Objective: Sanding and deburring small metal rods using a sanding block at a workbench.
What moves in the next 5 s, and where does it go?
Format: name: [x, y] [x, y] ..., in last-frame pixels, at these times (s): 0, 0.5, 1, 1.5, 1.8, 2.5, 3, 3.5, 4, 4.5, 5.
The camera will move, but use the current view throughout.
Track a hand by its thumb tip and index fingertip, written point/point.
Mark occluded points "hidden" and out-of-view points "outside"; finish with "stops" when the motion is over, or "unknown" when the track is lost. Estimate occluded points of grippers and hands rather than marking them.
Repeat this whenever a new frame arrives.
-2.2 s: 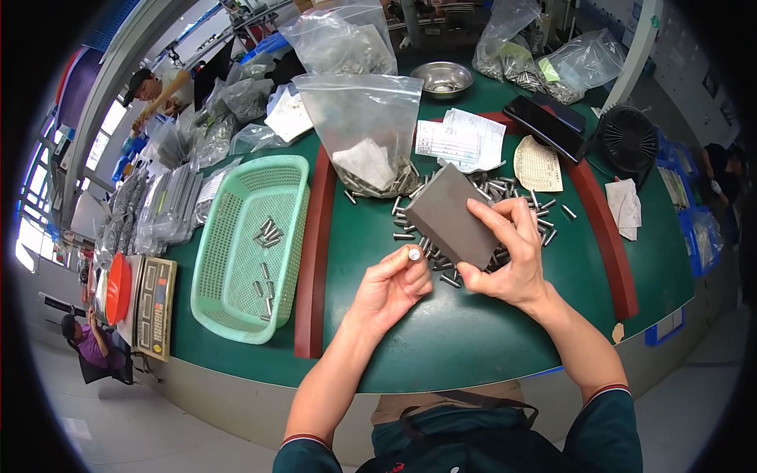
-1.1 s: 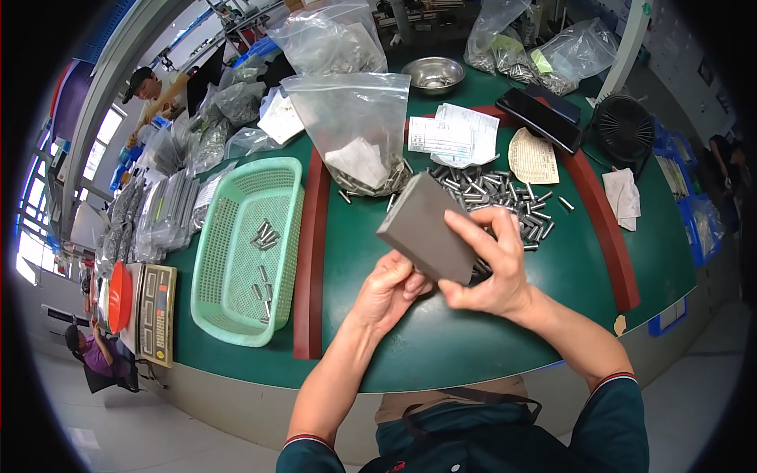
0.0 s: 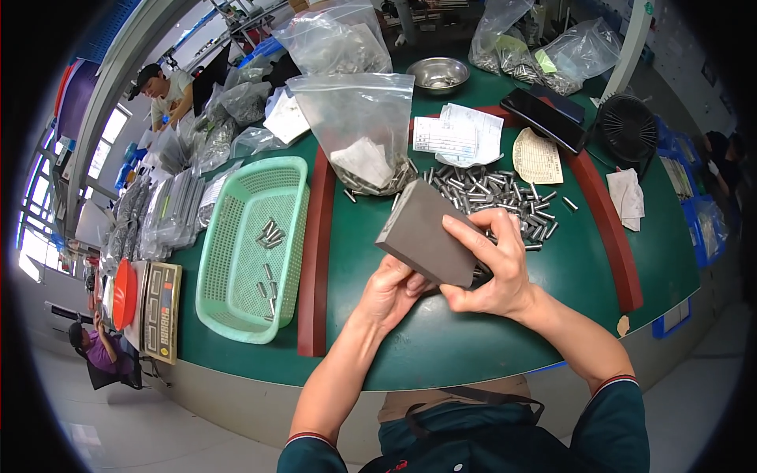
dark gray sanding block: [428, 235] [426, 253] [447, 214] [417, 267] [429, 234] [458, 206] [454, 203] [438, 214] [464, 196] [457, 207] [424, 251]
small metal rod: hidden hidden [414, 255] [413, 256] [412, 256] [411, 258] [426, 271] [426, 267] [422, 267] [418, 251] [422, 252]
left hand: [404, 249]/[422, 238] [408, 247]/[429, 236] [397, 240]/[411, 264] [405, 251]/[425, 242] [405, 246]/[426, 240] [397, 242]/[409, 270] [400, 256]/[416, 272] [406, 255]/[428, 257] [406, 247]/[415, 279] [398, 238]/[412, 262] [395, 252]/[417, 256]
right hand: [449, 296]/[443, 233] [440, 307]/[433, 247] [457, 265]/[464, 200] [441, 300]/[434, 239] [444, 293]/[443, 231] [464, 261]/[475, 193] [453, 267]/[459, 204] [455, 268]/[457, 204] [468, 247]/[482, 184] [461, 260]/[472, 195] [441, 289]/[444, 222]

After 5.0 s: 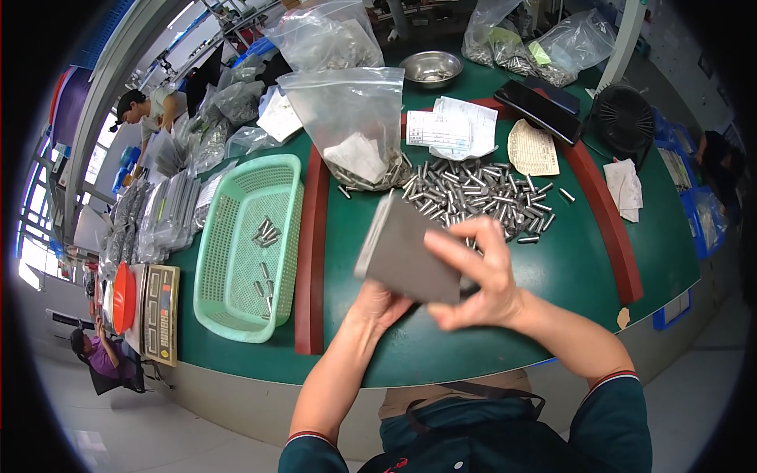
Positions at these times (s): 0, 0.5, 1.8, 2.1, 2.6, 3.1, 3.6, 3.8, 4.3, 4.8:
dark gray sanding block: [409, 251] [458, 186] [470, 175] [471, 176] [483, 168] [477, 171] [471, 174] [475, 173] [474, 176] [438, 216]
small metal rod: [408, 251] [412, 251] [421, 253] [422, 252] [317, 265] hidden hidden hidden hidden hidden
left hand: [380, 253]/[403, 256] [397, 247]/[407, 251] [421, 262]/[409, 234] [423, 260]/[408, 234] [310, 273]/[301, 271] [314, 268]/[317, 256] [385, 239]/[384, 230] [392, 239]/[389, 232] [393, 234]/[405, 230] [393, 236]/[406, 233]
right hand: [429, 288]/[428, 220] [460, 237]/[473, 175] [478, 219]/[488, 163] [478, 220]/[488, 163] [482, 213]/[497, 156] unknown

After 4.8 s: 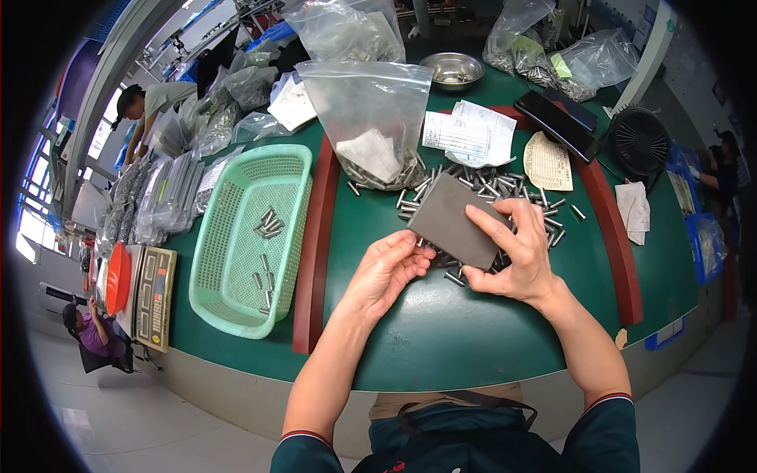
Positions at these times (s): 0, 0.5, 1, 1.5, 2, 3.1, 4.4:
dark gray sanding block: [458, 221] [486, 191] [489, 189] [477, 201] [446, 226] [411, 273] [432, 245]
left hand: [408, 237]/[421, 234] [409, 237]/[423, 232] [399, 233]/[411, 232] [405, 234]/[415, 241] [418, 245]/[427, 253] [413, 239]/[428, 236] [412, 239]/[419, 232]
right hand: [471, 267]/[469, 209] [486, 239]/[495, 184] [489, 237]/[502, 179] [477, 248]/[491, 190] [455, 277]/[464, 214] [440, 287]/[441, 233] [444, 291]/[446, 232]

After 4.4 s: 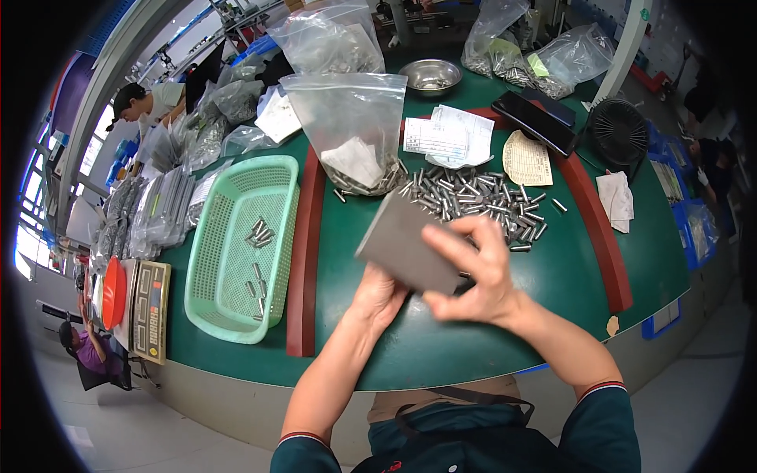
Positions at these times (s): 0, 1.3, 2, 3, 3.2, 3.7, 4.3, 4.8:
dark gray sanding block: [412, 245] [446, 201] [421, 229] [441, 204] [406, 259] [455, 190] [443, 201] [414, 237]
small metal rod: hidden [405, 257] hidden [414, 253] [416, 255] [420, 261] [417, 253] [417, 260]
left hand: [393, 241]/[400, 234] [386, 247]/[397, 245] [399, 254]/[406, 237] [400, 256]/[411, 247] [400, 253]/[412, 240] [408, 259]/[418, 265] [404, 248]/[418, 253] [406, 255]/[411, 254]
right hand: [427, 289]/[423, 231] [446, 246]/[458, 192] [433, 283]/[438, 223] [448, 262]/[459, 198] [428, 292]/[428, 235] [457, 242]/[471, 183] [445, 261]/[453, 201] [435, 281]/[434, 219]

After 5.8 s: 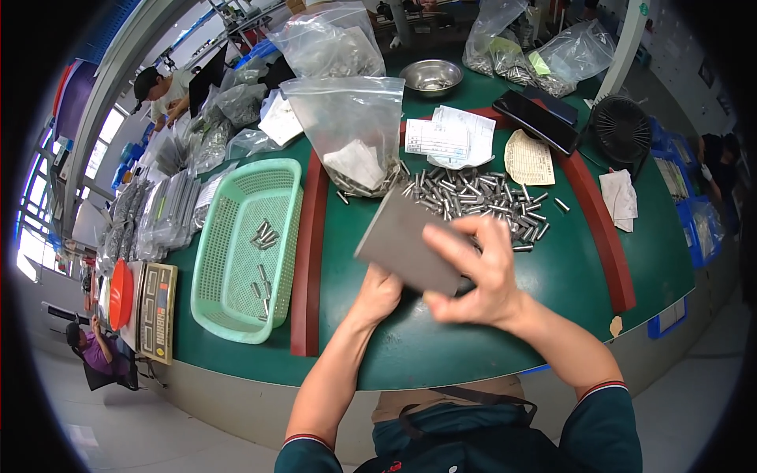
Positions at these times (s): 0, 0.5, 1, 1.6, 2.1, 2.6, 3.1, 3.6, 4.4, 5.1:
dark gray sanding block: [410, 244] [405, 260] [445, 205] [404, 271] [450, 198] [444, 206] [467, 186] stops
small metal rod: [414, 264] [411, 260] [407, 255] [415, 261] [421, 265] [419, 262] [411, 253] [411, 249] stops
left hand: [401, 258]/[415, 257] [404, 260]/[410, 248] [391, 246]/[409, 266] [416, 267]/[421, 252] [408, 254]/[419, 272] [404, 251]/[417, 264] [395, 246]/[409, 259] [412, 257]/[407, 241] [413, 255]/[415, 240] [411, 251]/[408, 242]
right hand: [433, 283]/[432, 223] [426, 303]/[425, 240] [450, 258]/[461, 195] [430, 306]/[430, 241] [454, 248]/[467, 187] [443, 263]/[453, 203] [464, 231]/[481, 177] stops

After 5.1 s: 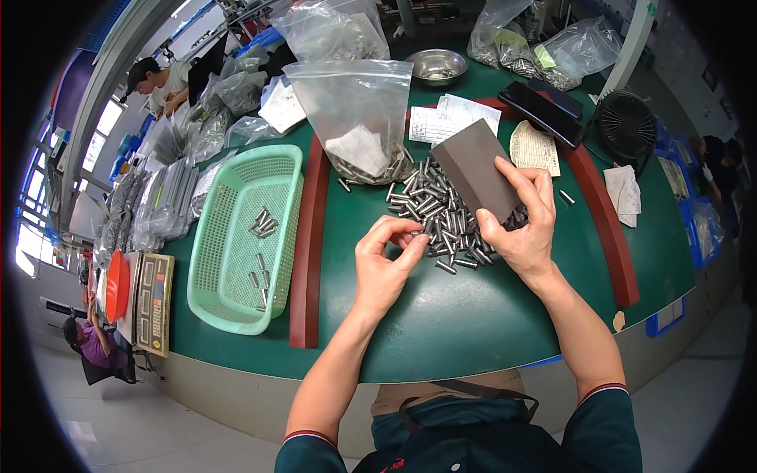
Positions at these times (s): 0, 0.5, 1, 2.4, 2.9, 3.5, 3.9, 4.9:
dark gray sanding block: [479, 173] [479, 173] [475, 175] [479, 173] [480, 173] [475, 176] [475, 177] [449, 204]
small metal rod: [416, 234] [411, 228] [406, 229] [268, 237] hidden hidden hidden hidden
small metal rod: hidden hidden hidden hidden [400, 208] [398, 210] [394, 209] [431, 244]
left hand: [419, 238]/[416, 229] [398, 226]/[393, 229] [394, 227]/[396, 226] [274, 246]/[269, 248] [292, 249]/[288, 233] [392, 217]/[391, 205] [390, 216]/[388, 207] [421, 234]/[428, 224]
right hand: [477, 219]/[495, 163] [478, 218]/[495, 163] [476, 220]/[492, 166] [482, 223]/[496, 166] [490, 217]/[501, 162] [485, 221]/[495, 166] [477, 223]/[490, 169] [457, 253]/[464, 194]

